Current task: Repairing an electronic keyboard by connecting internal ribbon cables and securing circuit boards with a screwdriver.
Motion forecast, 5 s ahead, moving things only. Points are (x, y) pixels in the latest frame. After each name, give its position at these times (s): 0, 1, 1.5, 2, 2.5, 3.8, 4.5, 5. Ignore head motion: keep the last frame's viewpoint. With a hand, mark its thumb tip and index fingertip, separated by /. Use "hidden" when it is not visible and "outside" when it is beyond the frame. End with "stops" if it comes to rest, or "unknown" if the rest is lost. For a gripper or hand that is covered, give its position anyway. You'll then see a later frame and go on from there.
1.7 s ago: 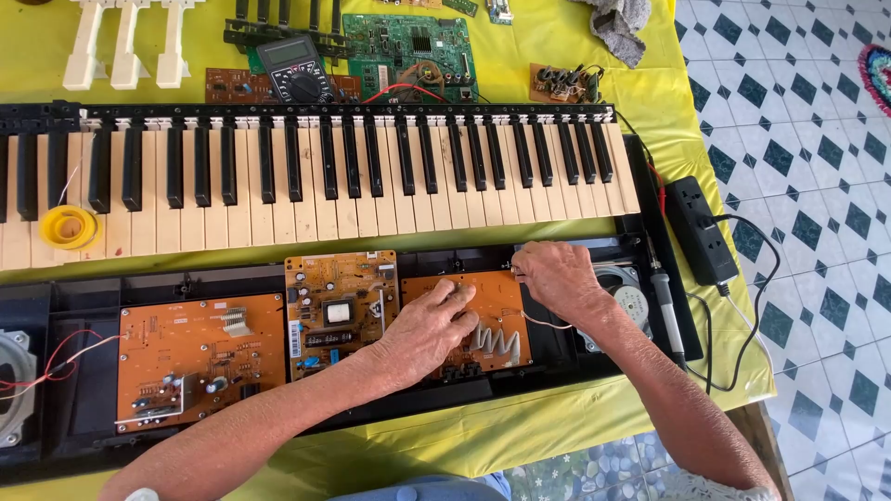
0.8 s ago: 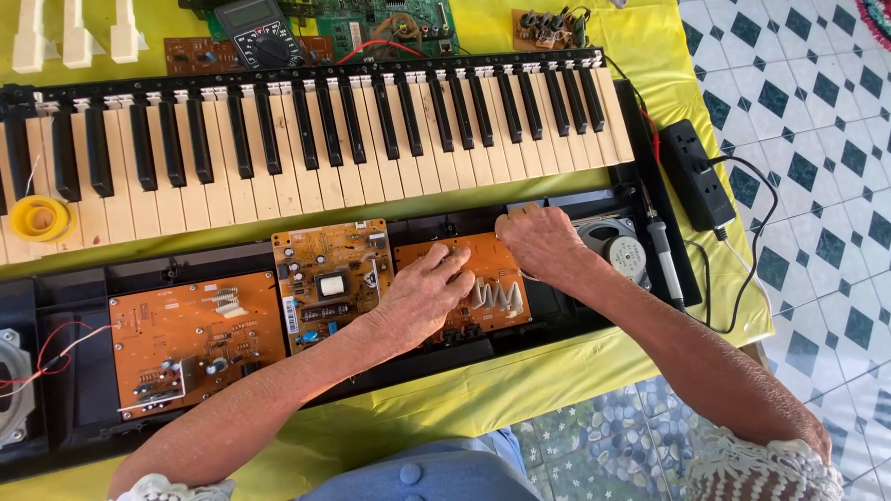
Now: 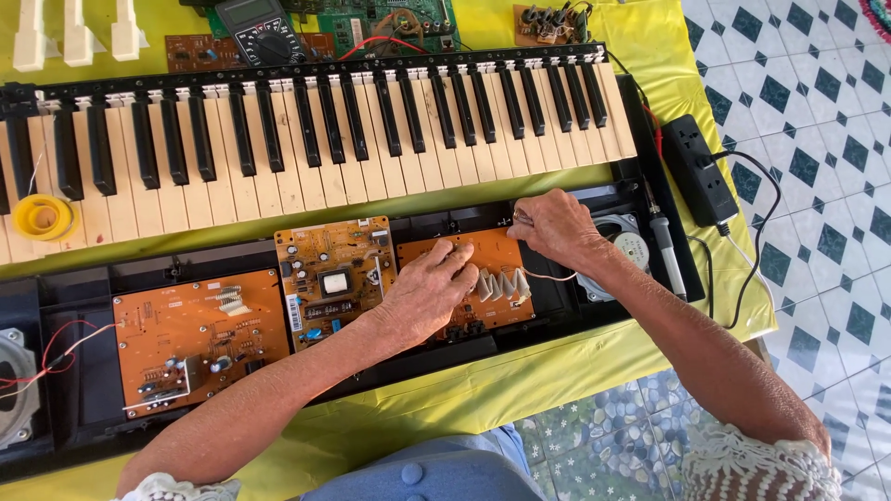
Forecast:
small metal screwdriver: (521, 217) (531, 200) (514, 207) (508, 211) (504, 224) (502, 219) (509, 211) (525, 206)
left hand: (458, 286)/(471, 274) (459, 287)/(469, 274) (459, 286)/(466, 275) (461, 284)/(468, 274) (469, 281)/(467, 274) (505, 268)/(491, 265) (493, 273)/(482, 265) (497, 273)/(485, 261)
right hand: (511, 231)/(529, 230) (508, 210)/(512, 211) (521, 220)/(531, 216) (517, 224)/(526, 220) (522, 231)/(524, 227) (517, 234)/(525, 225) (518, 223)/(526, 222) (521, 222)/(533, 225)

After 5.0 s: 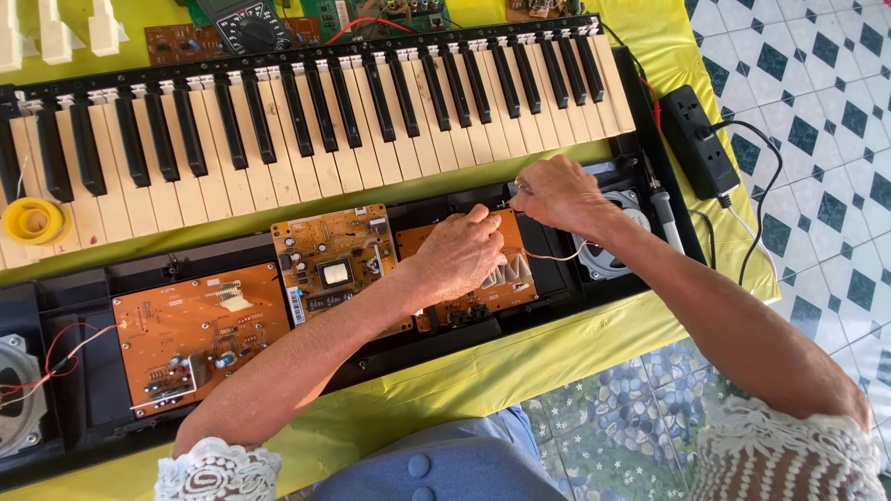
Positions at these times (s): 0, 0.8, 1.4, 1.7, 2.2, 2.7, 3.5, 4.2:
small metal screwdriver: (522, 185) (538, 303) (498, 304) (496, 305) (498, 298) (499, 295) (499, 306) (546, 271)
long crinkled white ribbon cable: (508, 273) (517, 264) (513, 261) (513, 263) (496, 265) (487, 263) (490, 260) (492, 208)
left hand: (497, 255)/(484, 243) (504, 269)/(510, 261) (511, 269)/(503, 262) (499, 269)/(494, 261) (468, 277)/(462, 272) (450, 274)/(445, 266) (455, 281)/(453, 275) (490, 230)/(480, 215)
right hand: (519, 202)/(531, 205) (516, 304)/(519, 300) (503, 306)/(505, 298) (499, 306)/(505, 298) (490, 306)/(505, 298) (494, 307)/(505, 291) (509, 312)/(512, 303) (539, 271)/(541, 273)

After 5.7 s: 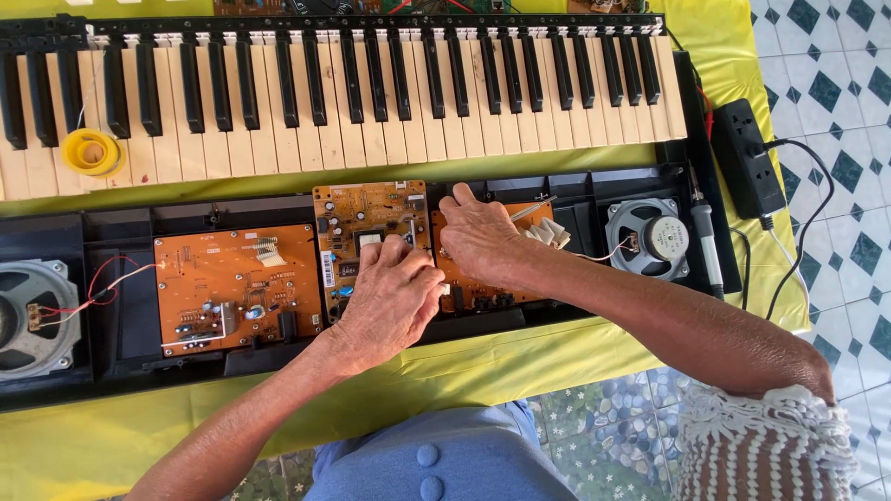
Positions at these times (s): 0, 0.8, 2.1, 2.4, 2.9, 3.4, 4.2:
small metal screwdriver: hidden hidden (452, 244) (452, 241) (452, 243) (478, 230) (520, 263)
left hand: (438, 286)/(434, 289) (466, 302)/(445, 276) (468, 297)/(454, 266) (469, 298)/(452, 267) (468, 294)/(452, 268) (466, 297)/(444, 276) (464, 298)/(439, 284)
right hand: (472, 253)/(472, 251) (470, 256)/(472, 248) (463, 255)/(469, 246) (460, 254)/(469, 245) (464, 252)/(471, 245) (471, 233)/(461, 238) (498, 264)/(497, 254)

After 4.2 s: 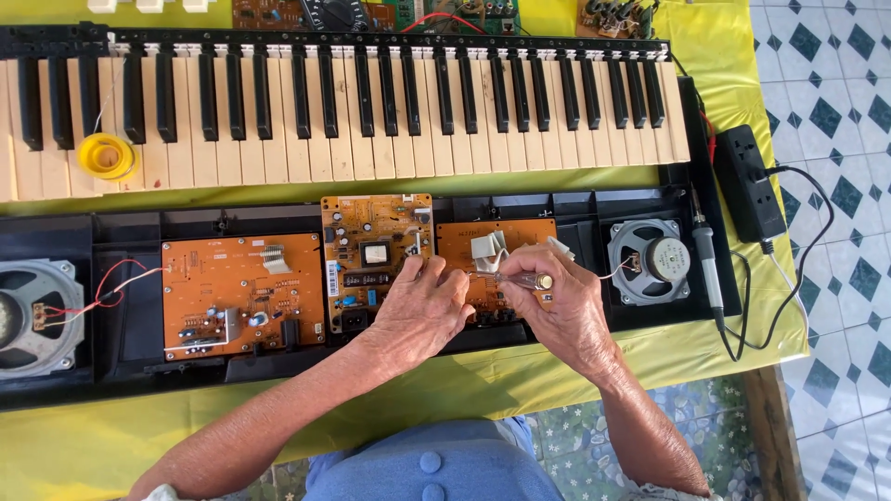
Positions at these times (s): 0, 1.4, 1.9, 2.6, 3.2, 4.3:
small metal screwdriver: (526, 280) (513, 273) (494, 265) (489, 266) (495, 265) (503, 281)
left hand: (469, 311)/(444, 297) (469, 311)/(441, 301) (472, 311)/(444, 299) (473, 309)/(446, 296) (472, 309)/(442, 302) (457, 280)/(459, 272)
right hand: (504, 280)/(504, 270) (495, 274)/(496, 260) (483, 268)/(493, 259) (472, 264)/(483, 248) (480, 267)/(492, 255) (482, 276)/(501, 272)

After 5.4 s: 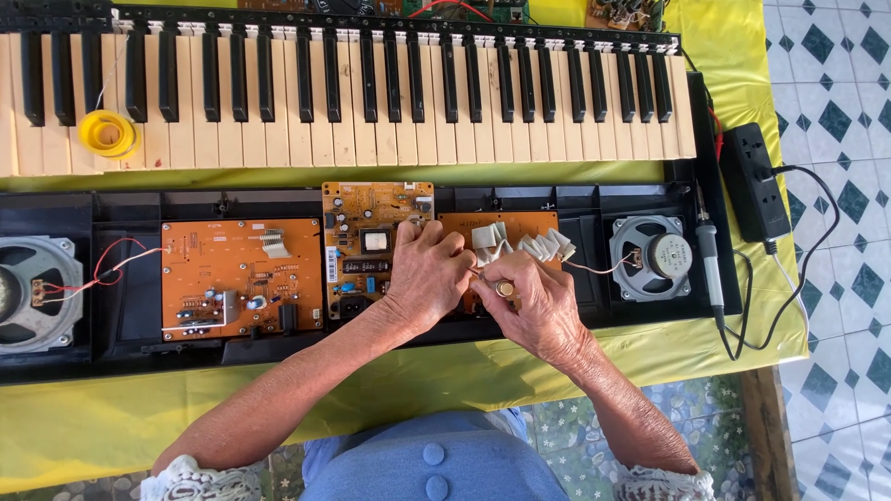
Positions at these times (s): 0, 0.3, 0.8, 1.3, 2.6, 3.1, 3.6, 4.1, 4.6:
small metal screwdriver: (494, 284) (507, 284) (533, 280) (521, 283) (540, 268) (544, 263) (540, 266) (532, 274) (507, 270)
right hand: (476, 280)/(490, 278) (486, 278)/(504, 276) (509, 278)/(536, 277) (502, 284)/(526, 281) (520, 264)/(548, 260) (527, 257)/(552, 255) (523, 259)/(552, 257) (511, 267)/(538, 264) (486, 267)/(505, 257)

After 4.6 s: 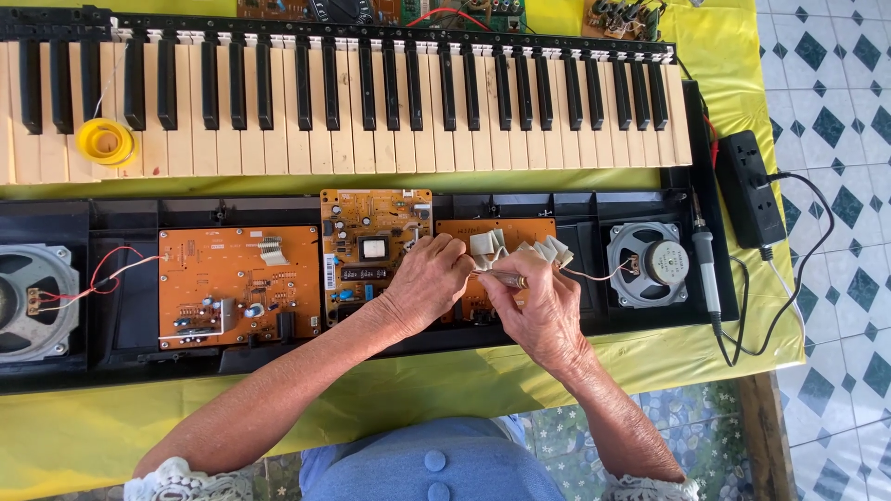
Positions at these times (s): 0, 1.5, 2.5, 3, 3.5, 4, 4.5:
small metal screwdriver: (505, 278) (485, 275) (496, 274) (478, 273) hidden hidden hidden
right hand: (484, 275)/(503, 266) (479, 270)/(487, 272) (470, 268)/(478, 264) (481, 273)/(484, 270) (477, 267)/(470, 267) (461, 268)/(454, 255) (476, 261)/(469, 246)

